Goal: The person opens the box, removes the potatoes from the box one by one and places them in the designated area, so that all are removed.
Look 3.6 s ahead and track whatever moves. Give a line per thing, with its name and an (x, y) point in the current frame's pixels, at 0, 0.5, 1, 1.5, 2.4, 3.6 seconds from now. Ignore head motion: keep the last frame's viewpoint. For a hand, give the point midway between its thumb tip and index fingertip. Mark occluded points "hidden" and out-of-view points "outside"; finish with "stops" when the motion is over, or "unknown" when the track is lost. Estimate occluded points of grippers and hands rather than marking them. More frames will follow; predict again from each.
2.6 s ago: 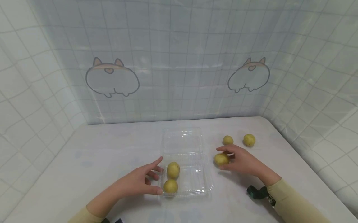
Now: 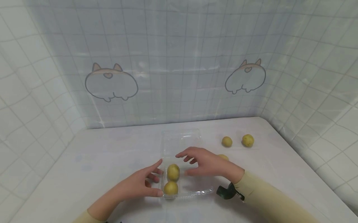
yellow potato: (173, 172) (173, 172) (172, 174) (172, 174) (177, 166) (213, 147)

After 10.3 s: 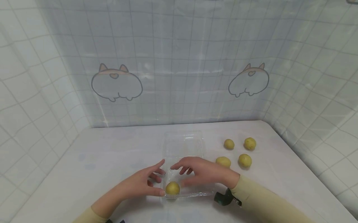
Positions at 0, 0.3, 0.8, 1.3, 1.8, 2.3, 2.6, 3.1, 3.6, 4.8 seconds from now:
round yellow potato: (173, 189) (173, 189) (172, 188) (172, 188) (172, 187) (173, 187) (173, 184) (174, 178) (181, 168) (208, 157)

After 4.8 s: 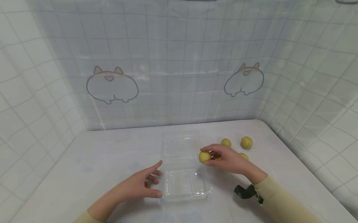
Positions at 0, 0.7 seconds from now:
round yellow potato: (205, 157) (219, 154)
right hand: (199, 159) (213, 156)

